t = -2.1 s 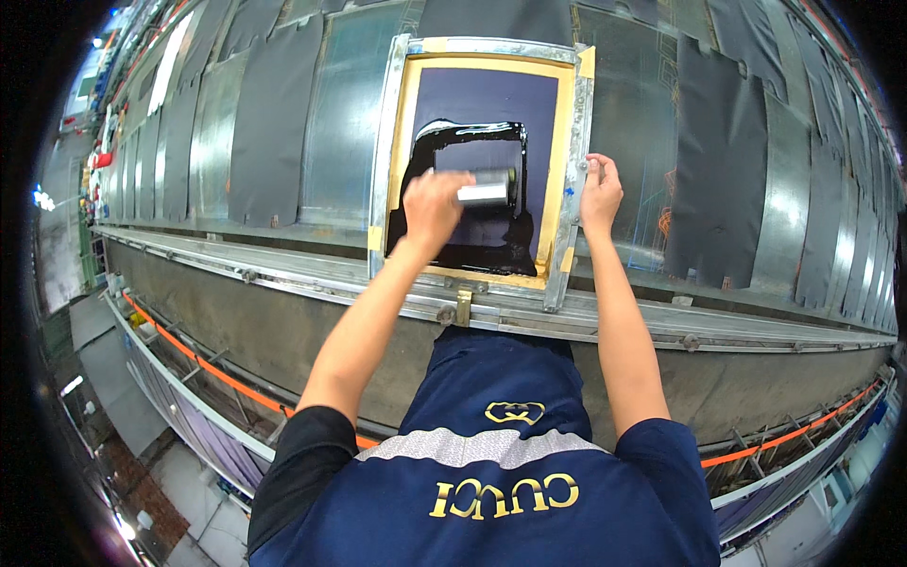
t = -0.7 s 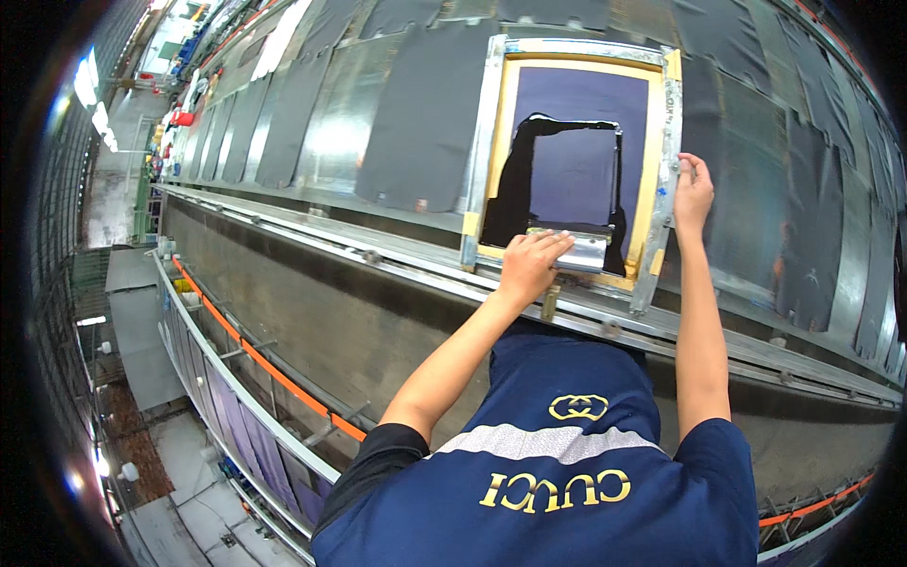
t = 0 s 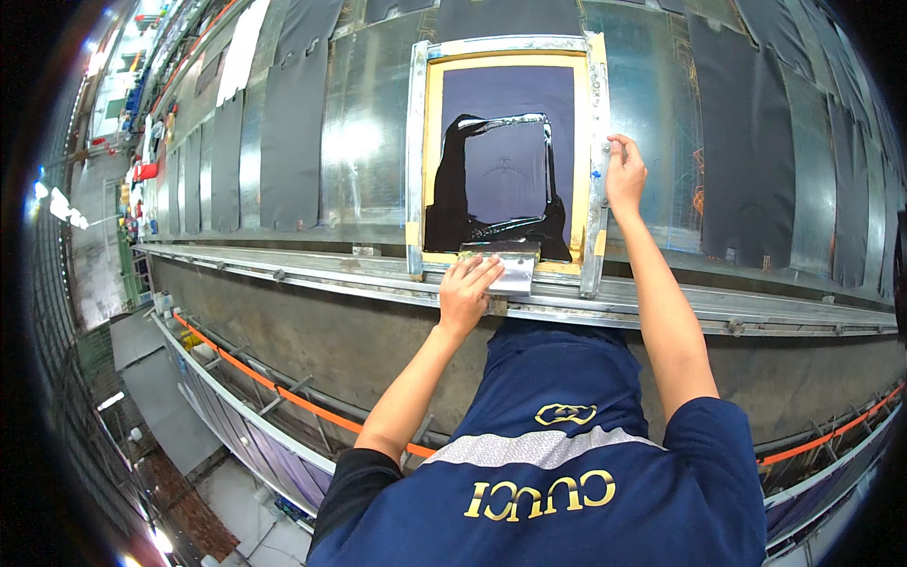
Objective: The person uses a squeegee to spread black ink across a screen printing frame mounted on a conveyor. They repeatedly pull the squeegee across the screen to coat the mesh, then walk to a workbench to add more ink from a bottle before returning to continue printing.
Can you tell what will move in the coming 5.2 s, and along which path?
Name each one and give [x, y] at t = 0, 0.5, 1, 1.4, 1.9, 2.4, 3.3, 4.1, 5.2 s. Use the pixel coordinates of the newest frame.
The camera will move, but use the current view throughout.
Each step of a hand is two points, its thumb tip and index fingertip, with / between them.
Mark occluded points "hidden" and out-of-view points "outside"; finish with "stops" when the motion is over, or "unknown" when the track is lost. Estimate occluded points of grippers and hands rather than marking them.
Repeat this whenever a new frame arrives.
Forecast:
metal screen printing frame with purple mesh: [506, 159] [507, 154] [507, 153] [510, 152] [508, 159] [334, 163] [297, 173] [309, 174] [240, 188]
metal-handled squeegee: [499, 269] [506, 142] [503, 134] [513, 161] [500, 235] [350, 230] [296, 226] [296, 166] [248, 230]
left hand: [483, 283]/[501, 262] [484, 149]/[500, 138] [483, 147]/[498, 133] [491, 161]/[507, 153] [493, 239]/[504, 229] [345, 244]/[349, 226] [288, 236]/[293, 223] [287, 171]/[293, 166] [248, 241]/[247, 229]
right hand: [617, 142]/[613, 139] [615, 143]/[612, 141] [617, 143]/[613, 141] [619, 144]/[614, 142] [620, 136]/[618, 132] [410, 122]/[413, 119] [351, 152]/[357, 150] [358, 152]/[363, 150] [276, 160]/[281, 158]

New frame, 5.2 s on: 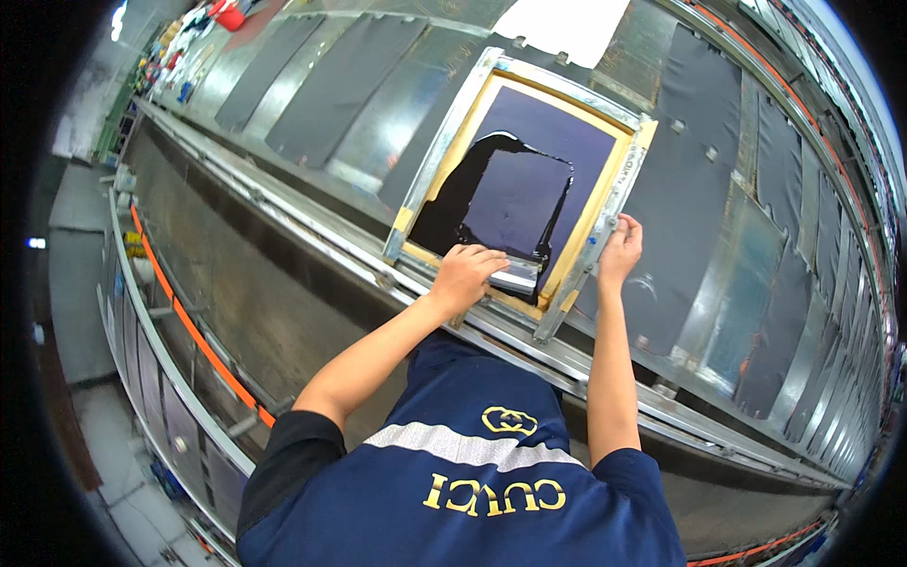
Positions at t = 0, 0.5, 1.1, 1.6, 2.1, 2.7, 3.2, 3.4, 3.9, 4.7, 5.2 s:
metal screen printing frame with purple mesh: [519, 191] [470, 178] [473, 187] [479, 181] [451, 164] [322, 116] [333, 122] [333, 122] [334, 122] [317, 115] [253, 97]
metal-handled squeegee: [505, 269] [436, 255] [451, 229] [483, 180] [430, 230] [291, 175] [330, 111] [321, 128] [338, 99] [289, 161] [233, 135]
left hand: [489, 281]/[508, 267] [425, 257]/[441, 248] [445, 220]/[456, 220] [466, 174]/[480, 175] [415, 237]/[430, 225] [282, 185]/[292, 172] [317, 114]/[327, 108] [313, 127]/[319, 125] [327, 100]/[337, 97] [277, 171]/[287, 159] [228, 142]/[234, 131]
right hand: [626, 223]/[622, 221] [573, 208]/[572, 207] [575, 212]/[573, 212] [572, 210]/[570, 210] [568, 181]/[564, 181] [388, 122]/[392, 123] [389, 125]/[393, 127] [389, 125]/[393, 128] [389, 125]/[393, 127] [385, 106]/[390, 109] [290, 93]/[294, 95]

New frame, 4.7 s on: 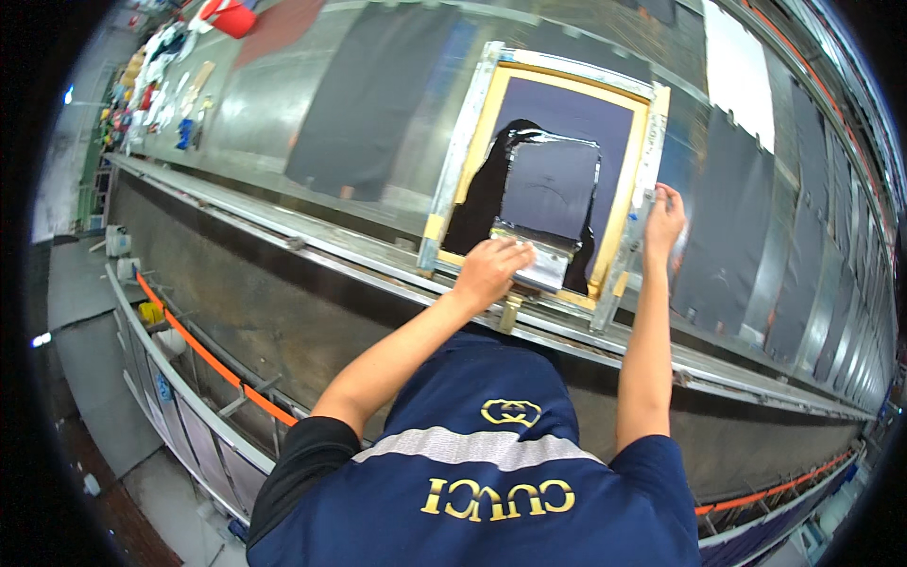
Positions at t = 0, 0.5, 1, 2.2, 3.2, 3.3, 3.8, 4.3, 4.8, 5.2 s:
metal screen printing frame with purple mesh: [547, 181] [363, 132] [361, 135] [357, 132] [349, 126] [350, 123] [348, 125] [348, 123] [357, 128] [343, 126]
metal-handled squeegee: [531, 259] [343, 198] [332, 190] [356, 142] [289, 143] [284, 132] [314, 97] [345, 142] [317, 230] [278, 158]
left hand: [505, 271]/[530, 256] [333, 210]/[344, 193] [321, 193]/[334, 184] [341, 138]/[351, 136] [282, 168]/[278, 167] [281, 148]/[274, 155] [314, 114]/[308, 113] [329, 157]/[347, 137] [306, 243]/[319, 226] [271, 156]/[280, 163]
right hand: [656, 189]/[651, 188] [461, 131]/[461, 133] [448, 134]/[450, 136] [443, 133]/[445, 134] [438, 125]/[441, 123] [436, 125]/[439, 122] [433, 125]/[434, 123] [436, 126]/[438, 123] [446, 126]/[449, 124] [443, 121]/[448, 119]

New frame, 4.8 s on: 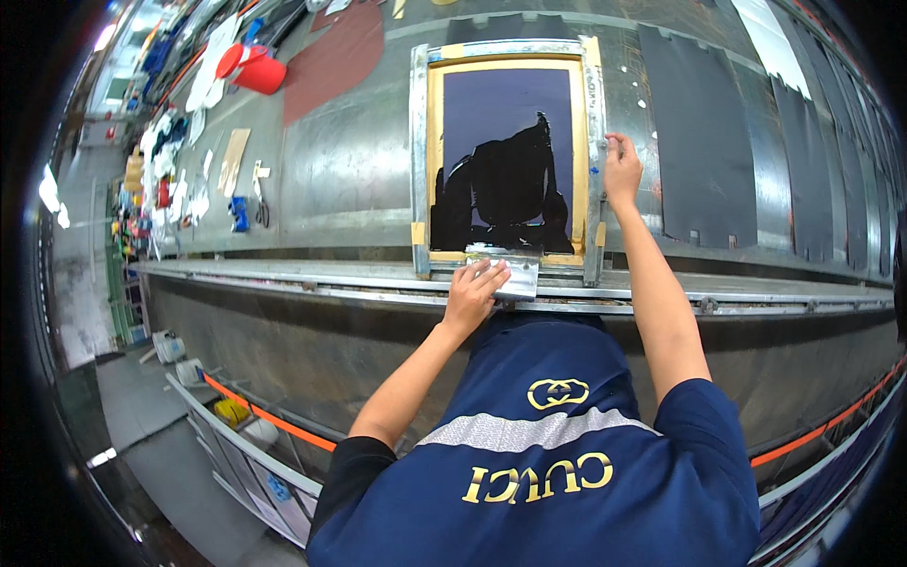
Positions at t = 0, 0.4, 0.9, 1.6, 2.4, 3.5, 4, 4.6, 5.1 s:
metal screen printing frame with purple mesh: [507, 156] [509, 154] [379, 153] [161, 284] [178, 361] [154, 336] [148, 331] [142, 333] [137, 330]
metal-handled squeegee: [502, 274] [421, 205] [313, 233] [183, 336] [209, 392] [170, 354] [161, 354] [151, 352] [145, 351]
left hand: [486, 292]/[507, 269] [416, 204]/[420, 210] [282, 241]/[326, 223] [173, 340]/[185, 331] [205, 395]/[213, 395] [166, 360]/[173, 361] [158, 356]/[163, 356] [148, 349]/[153, 349] [141, 346]/[146, 345]
right hand: [614, 140]/[610, 138] [619, 136]/[616, 132] [587, 49]/[580, 37] [172, 223]/[180, 227] [159, 332]/[166, 333] [146, 316]/[148, 316] [142, 314]/[144, 314] [136, 323]/[138, 322] [133, 319]/[134, 318]

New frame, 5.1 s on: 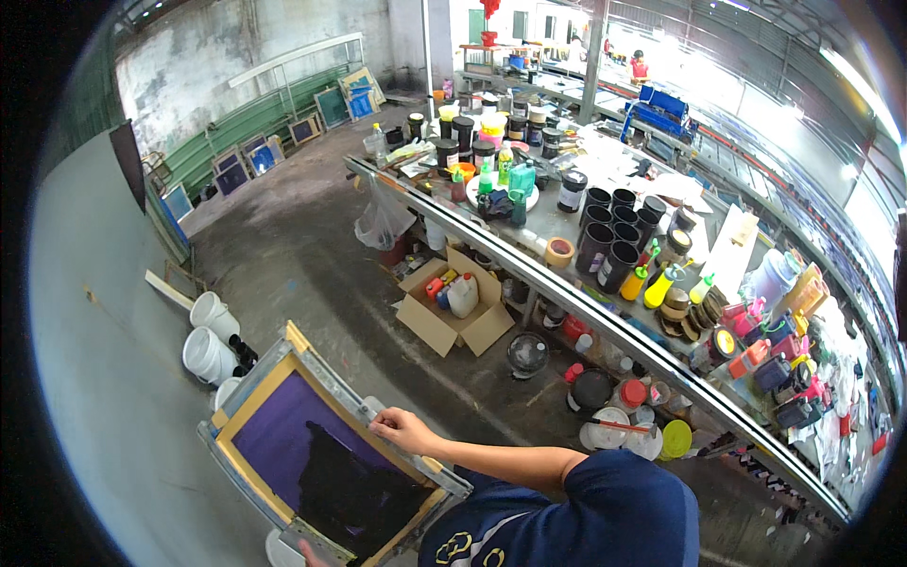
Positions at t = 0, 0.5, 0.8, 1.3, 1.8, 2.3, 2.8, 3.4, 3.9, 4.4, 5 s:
metal screen printing frame with purple mesh: [329, 456] [283, 331] [260, 294] [248, 241] [268, 196] [292, 157] [343, 137] [370, 142] [385, 146] stops
metal-handled squeegee: [305, 550] [241, 413] [229, 366] [212, 293] [236, 237] [262, 185] [326, 147] [364, 142] [382, 143] [383, 134] [369, 148]
clear plastic bottle with yellow cap: [378, 145] [378, 145] [378, 145] [378, 145] [378, 145] [378, 145] [378, 145] [378, 145] [378, 145] [393, 160] [334, 153]
left hand: [299, 520]/[309, 519] [247, 387]/[258, 399] [233, 342]/[243, 355] [211, 282]/[219, 294] [231, 228]/[237, 237] [261, 178]/[264, 187] [326, 142]/[328, 149] [365, 136]/[366, 144] [385, 138]/[386, 147] [383, 131]/[384, 136] [365, 148]/[371, 146]
right hand: [372, 425]/[375, 426] [308, 301]/[314, 308] [284, 269]/[288, 275] [273, 227]/[274, 231] [284, 183]/[285, 185] [309, 155]/[311, 158] [357, 147]/[358, 150] [371, 156]/[372, 160] [371, 144]/[373, 146] [394, 152]/[396, 160] [335, 151]/[333, 152]

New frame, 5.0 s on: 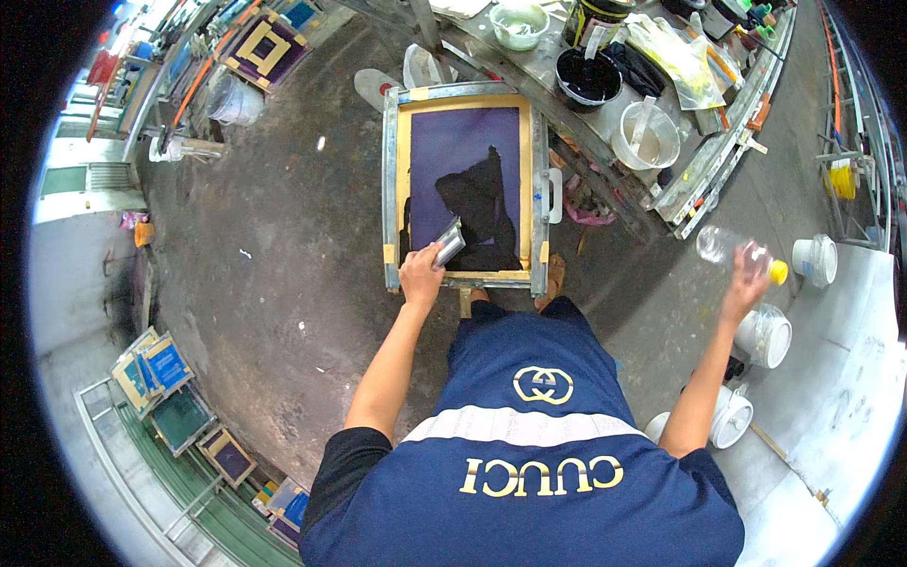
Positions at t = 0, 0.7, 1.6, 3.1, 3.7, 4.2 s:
metal-handled squeegee: [445, 245] [408, 234] [400, 226] [401, 239] [487, 235] [457, 228]
clear plastic bottle with yellow cap: [737, 254] [680, 276] [574, 284] [550, 256] [575, 256] [582, 257]
left hand: [438, 264]/[438, 240] [409, 256]/[402, 251] [410, 240]/[399, 245] [408, 245]/[403, 246] [487, 241]/[483, 245] [463, 236]/[456, 239]
right hand: [738, 252]/[761, 247] [667, 282]/[702, 250] [568, 305]/[579, 263] [540, 269]/[539, 248] [559, 271]/[565, 234] [569, 272]/[572, 235]

